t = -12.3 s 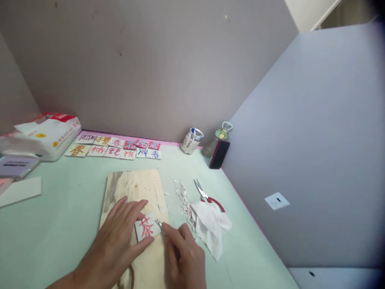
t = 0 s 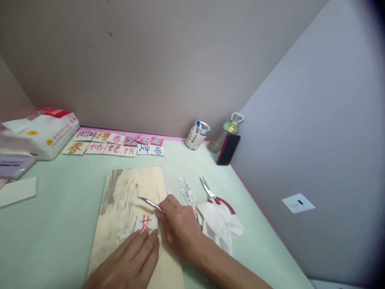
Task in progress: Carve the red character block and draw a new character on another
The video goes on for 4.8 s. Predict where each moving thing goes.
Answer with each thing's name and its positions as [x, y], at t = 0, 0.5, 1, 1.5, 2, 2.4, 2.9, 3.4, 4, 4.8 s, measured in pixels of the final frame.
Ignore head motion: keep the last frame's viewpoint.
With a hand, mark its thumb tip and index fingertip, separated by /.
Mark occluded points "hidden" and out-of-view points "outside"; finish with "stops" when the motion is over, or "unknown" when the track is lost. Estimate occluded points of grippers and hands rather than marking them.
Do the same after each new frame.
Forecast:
silver craft knife: [158, 208] [184, 207] [181, 217] [171, 237] [168, 237] [167, 235] [165, 232] [166, 230] [168, 228] [169, 228]
right hand: [162, 213]/[158, 218] [189, 206]/[182, 213] [186, 221]/[179, 222] [175, 239]/[164, 235] [174, 239]/[164, 236] [175, 237]/[165, 234] [173, 233]/[164, 231] [173, 231]/[163, 229] [176, 229]/[166, 228] [176, 230]/[167, 229]

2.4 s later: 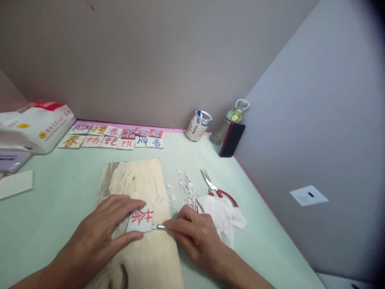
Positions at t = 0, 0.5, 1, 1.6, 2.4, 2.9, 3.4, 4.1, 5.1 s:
silver craft knife: [164, 228] [163, 225] [163, 223] [166, 221] [166, 221] [168, 221] [167, 223] [169, 235] [169, 223]
right hand: [173, 231]/[163, 227] [171, 226]/[162, 224] [170, 224]/[160, 222] [174, 223]/[164, 221] [173, 223]/[165, 222] [174, 221]/[166, 222] [174, 224]/[166, 228] [175, 235]/[165, 237] [176, 222]/[167, 224]

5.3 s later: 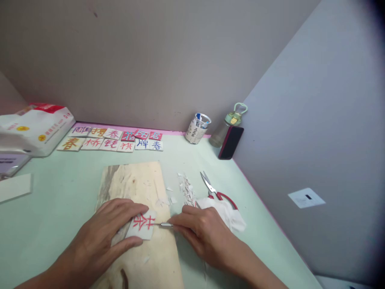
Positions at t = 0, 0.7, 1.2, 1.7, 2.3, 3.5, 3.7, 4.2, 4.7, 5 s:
white square block with red 茶 character: [141, 225] [141, 224] [142, 224] [142, 226] [142, 227] [140, 234] stops
silver craft knife: [170, 225] [163, 229] [163, 230] [169, 233] [174, 221] [183, 249] [171, 253] [169, 260] [169, 258] [174, 254]
left hand: [141, 237]/[145, 209] [138, 237]/[143, 209] [143, 236]/[144, 211] [144, 240]/[145, 214] [144, 246]/[144, 208] [132, 243]/[146, 216] stops
right hand: [178, 225]/[169, 229] [183, 239]/[168, 227] [180, 245]/[167, 236] [176, 240]/[170, 248] [178, 225]/[168, 225] [177, 246]/[165, 241] [167, 259]/[152, 250] [170, 259]/[154, 263] [171, 257]/[155, 260] [172, 255]/[158, 258]

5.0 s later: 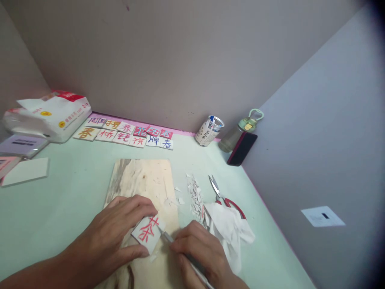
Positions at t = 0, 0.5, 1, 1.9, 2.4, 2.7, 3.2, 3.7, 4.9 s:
silver craft knife: [184, 258] [195, 264] [192, 251] [196, 238] [194, 240] [194, 240] [193, 242] [167, 263] [169, 264]
left hand: [141, 239]/[154, 216] [140, 238]/[154, 215] [149, 246]/[157, 215] [146, 248]/[161, 215] [151, 248]/[163, 216] [149, 245]/[162, 216] [149, 246]/[162, 215] [150, 250]/[162, 216] [153, 253]/[162, 215]
right hand: [181, 258]/[168, 260] [185, 254]/[175, 261] [173, 269]/[169, 241] [185, 239]/[185, 236] [185, 243]/[185, 242] [185, 245]/[185, 244] [184, 244]/[186, 249] [172, 287]/outside [181, 272]/outside

